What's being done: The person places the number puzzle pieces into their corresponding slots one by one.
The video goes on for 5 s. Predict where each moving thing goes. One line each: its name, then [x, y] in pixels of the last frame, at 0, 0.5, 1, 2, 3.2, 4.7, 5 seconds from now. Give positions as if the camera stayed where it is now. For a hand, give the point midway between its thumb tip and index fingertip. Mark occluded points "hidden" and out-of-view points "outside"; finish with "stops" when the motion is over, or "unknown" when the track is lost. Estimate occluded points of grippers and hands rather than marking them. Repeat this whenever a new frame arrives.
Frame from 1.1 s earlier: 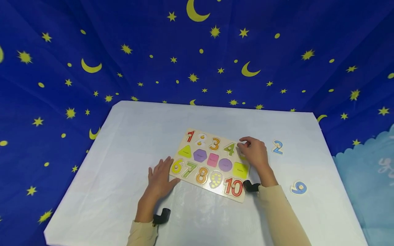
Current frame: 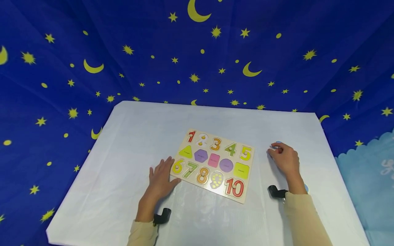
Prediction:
blue number 2 puzzle piece: [279, 146] [279, 146] [279, 146] [276, 148] [261, 146] [243, 142] [239, 142]
right hand: [271, 148] [280, 146] [280, 147] [277, 147] [263, 145] [243, 141] [240, 141]

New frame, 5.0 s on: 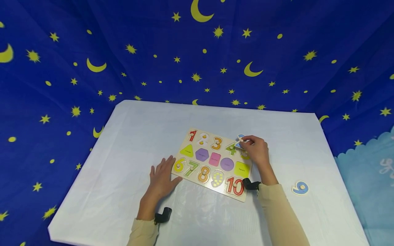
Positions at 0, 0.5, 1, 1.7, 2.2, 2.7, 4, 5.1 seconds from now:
blue number 2 puzzle piece: [240, 141] [237, 141] [232, 141] [226, 142] [222, 141] [219, 141] [206, 140] [203, 139]
right hand: [241, 141] [237, 140] [233, 141] [226, 141] [222, 140] [219, 141] [208, 139] [201, 139]

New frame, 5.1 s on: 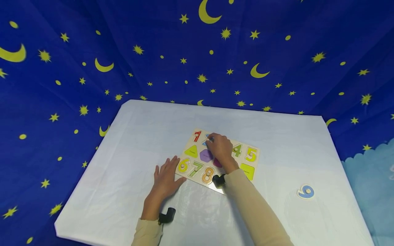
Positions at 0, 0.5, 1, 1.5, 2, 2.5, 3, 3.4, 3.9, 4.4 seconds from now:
right hand: [206, 140] [207, 142] [216, 146] [226, 150] [235, 152] [247, 154] [262, 158] [276, 163] [286, 170] [297, 176]

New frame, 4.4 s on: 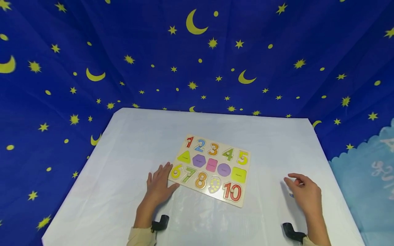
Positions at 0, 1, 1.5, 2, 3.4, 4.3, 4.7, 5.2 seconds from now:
blue number 9 puzzle piece: [294, 193] [296, 192] [296, 192] [296, 192] [287, 191] [283, 189] [279, 188] [271, 185]
right hand: [287, 177] [296, 191] [298, 191] [298, 190] [289, 189] [284, 187] [281, 186] [273, 183]

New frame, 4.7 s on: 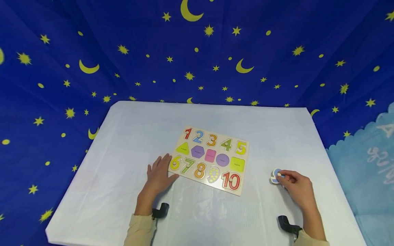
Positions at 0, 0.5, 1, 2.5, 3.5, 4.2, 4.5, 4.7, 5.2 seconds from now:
blue number 9 puzzle piece: [276, 176] [268, 173] [261, 173] [248, 172] [239, 171] [233, 170] [228, 170] [225, 169] [219, 172]
right hand: [278, 174] [270, 172] [263, 172] [249, 172] [239, 170] [232, 170] [227, 169] [225, 169] [218, 172]

